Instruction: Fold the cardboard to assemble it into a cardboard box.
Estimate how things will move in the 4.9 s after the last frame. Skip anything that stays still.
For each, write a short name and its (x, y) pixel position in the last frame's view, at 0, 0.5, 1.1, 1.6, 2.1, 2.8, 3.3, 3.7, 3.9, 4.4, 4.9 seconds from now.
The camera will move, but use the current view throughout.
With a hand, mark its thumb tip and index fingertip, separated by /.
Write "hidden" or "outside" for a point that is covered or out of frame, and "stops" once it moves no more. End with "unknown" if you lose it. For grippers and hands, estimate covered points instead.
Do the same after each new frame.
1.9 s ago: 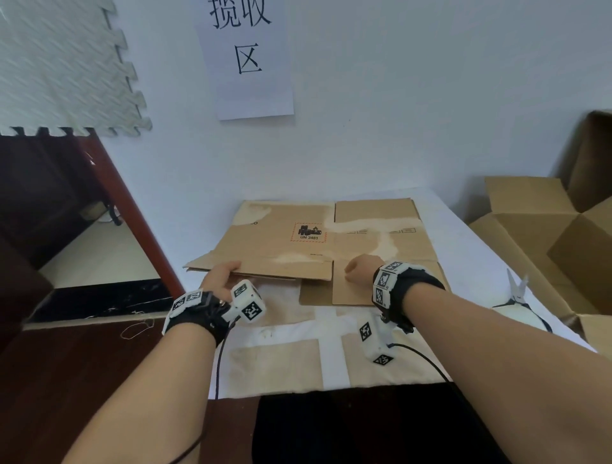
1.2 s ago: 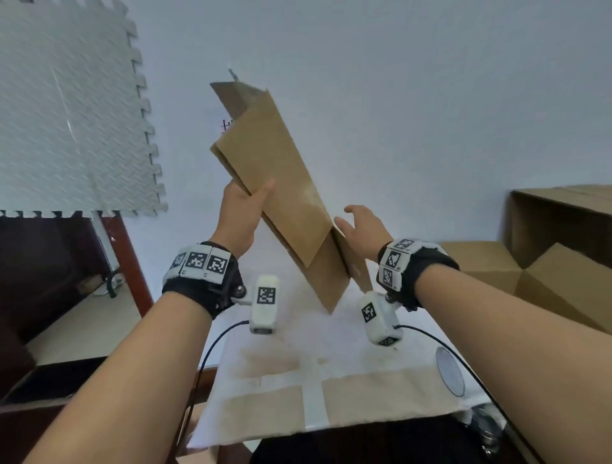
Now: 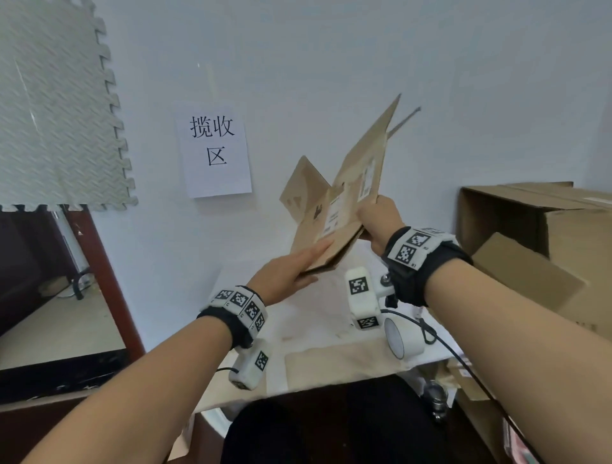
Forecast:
brown cardboard box with UN 3481 label: (340, 199) (358, 173) (349, 179) (330, 158) (328, 146) (314, 187) (279, 168) (261, 191) (248, 206) (248, 228) (251, 232)
left hand: (318, 277)/(331, 239) (323, 271)/(325, 236) (325, 260)/(330, 234) (302, 225)/(306, 211) (287, 177)/(283, 189) (265, 166)/(259, 179) (257, 155)/(267, 161) (247, 161)/(255, 167) (231, 166)/(241, 172) (227, 201)/(235, 207) (253, 209)/(266, 218)
right hand: (363, 204)/(355, 205) (393, 207)/(390, 183) (381, 197)/(377, 181) (359, 171)/(367, 163) (378, 122)/(347, 94) (316, 178)/(304, 149) (326, 187)/(306, 153) (329, 194)/(327, 169) (320, 199)/(324, 170) (314, 194)/(304, 183) (263, 199)/(271, 179)

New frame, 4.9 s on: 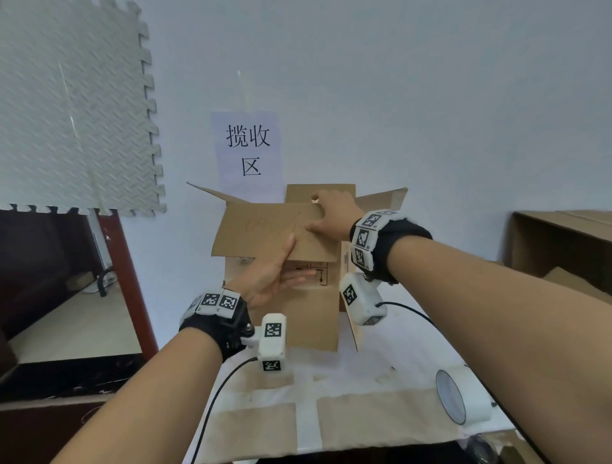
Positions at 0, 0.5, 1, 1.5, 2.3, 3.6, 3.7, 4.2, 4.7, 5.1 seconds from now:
brown cardboard box with UN 3481 label: (290, 258) (297, 259) (315, 272) (321, 272) (287, 236) (311, 277) (305, 275) (323, 262) (328, 257) (324, 277)
left hand: (296, 234)/(307, 242) (222, 221)/(206, 215) (221, 224)/(219, 219) (226, 250)/(228, 248) (268, 239)/(256, 229) (296, 266)/(282, 254) (300, 268)/(285, 264) (344, 245)/(326, 242) (330, 248)/(315, 243) (318, 269)/(304, 266)
right hand: (305, 222)/(314, 199) (324, 211)/(324, 196) (346, 255)/(343, 239) (372, 255)/(350, 244) (322, 224)/(326, 219) (361, 256)/(344, 243) (369, 257)/(352, 244) (396, 219)/(394, 234) (384, 227)/(392, 248) (367, 237)/(372, 252)

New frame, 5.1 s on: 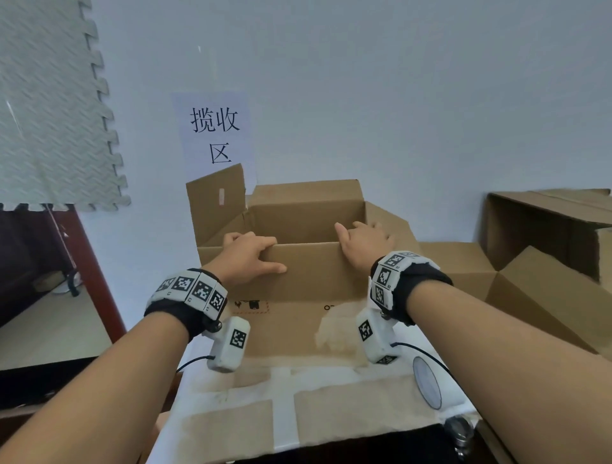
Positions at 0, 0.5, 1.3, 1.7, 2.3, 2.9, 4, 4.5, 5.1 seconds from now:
brown cardboard box with UN 3481 label: (296, 268) (292, 268) (278, 280) (284, 278) (290, 275) (295, 291) (299, 303) (300, 307) (295, 305)
left hand: (290, 261)/(275, 258) (286, 260)/(270, 257) (265, 304)/(242, 300) (278, 296)/(257, 293) (290, 276)/(270, 281) (305, 291)/(282, 298) (311, 308)/(288, 311) (312, 309)/(291, 308) (228, 244)/(212, 217)
right hand: (341, 224)/(347, 240) (342, 225)/(351, 244) (309, 279)/(321, 296) (321, 278)/(329, 289) (320, 257)/(319, 266) (338, 265)/(336, 265) (384, 232)/(404, 221) (314, 302)/(330, 282) (313, 309)/(331, 281)

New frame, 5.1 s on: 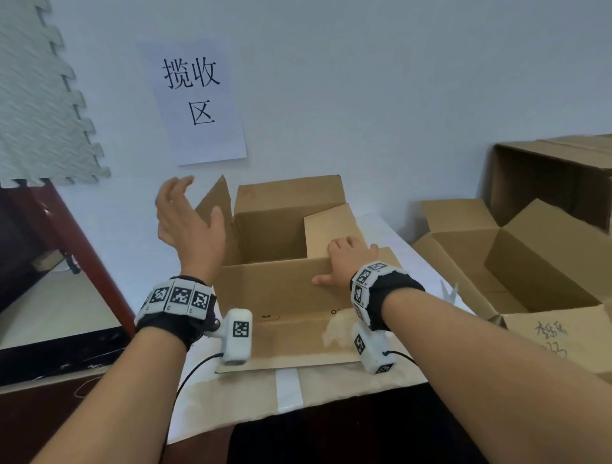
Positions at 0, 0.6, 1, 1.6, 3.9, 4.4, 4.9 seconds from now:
left hand: (214, 212)/(193, 183) (206, 274)/(239, 270) (194, 295)/(239, 263) (201, 293)/(216, 259) unknown
right hand: (311, 275)/(329, 246) (311, 277)/(326, 247) (353, 281)/(330, 237) (367, 266)/(356, 246) unknown

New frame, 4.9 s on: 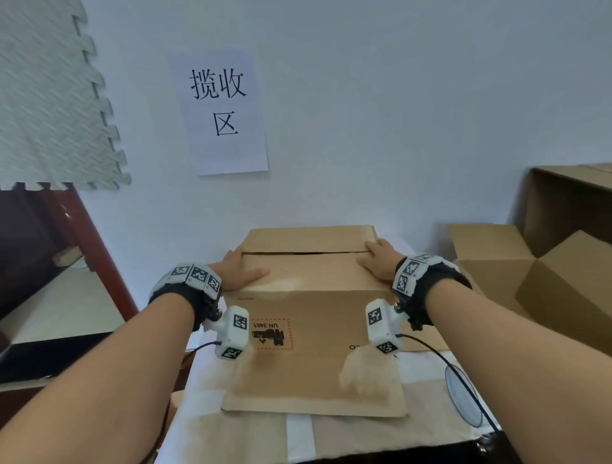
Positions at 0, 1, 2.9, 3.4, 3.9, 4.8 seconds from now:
brown cardboard box with UN 3481 label: (311, 301) (314, 315) (308, 321) (312, 321) (312, 317) (316, 318)
left hand: (276, 268)/(249, 250) (254, 271)/(250, 265) (316, 307)/(296, 266) (315, 305)/(296, 264) (318, 298)/(296, 264) (316, 268)/(314, 266)
right hand: (359, 256)/(369, 244) (380, 266)/(379, 258) unknown

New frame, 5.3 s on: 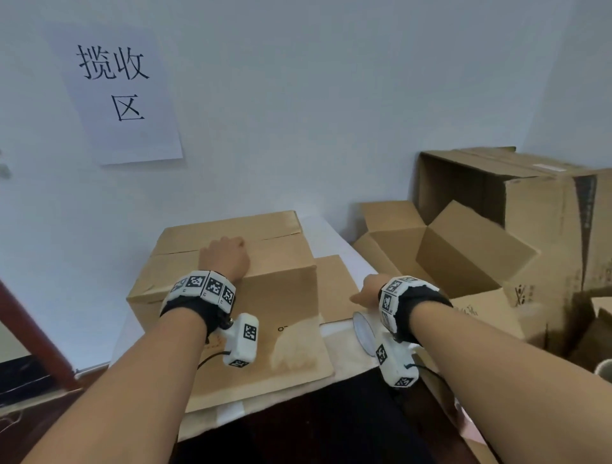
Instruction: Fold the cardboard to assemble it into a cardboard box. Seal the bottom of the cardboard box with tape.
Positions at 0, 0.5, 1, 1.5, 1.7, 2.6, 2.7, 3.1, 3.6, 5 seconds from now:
white tape roll: (371, 332) (376, 334) (381, 339) (387, 344) (400, 346) (268, 213) (269, 207) (260, 219) (263, 218) (262, 231)
left hand: (237, 245)/(242, 241) (236, 244)/(243, 243) (236, 244)/(243, 241) (236, 245)/(243, 243) (237, 245)/(244, 243) (235, 245)/(240, 239) (235, 246)/(241, 239) (237, 242)/(240, 236) (253, 204)/(259, 231) (248, 209)/(243, 214)
right hand: (355, 297)/(370, 295) (380, 330)/(383, 328) unknown

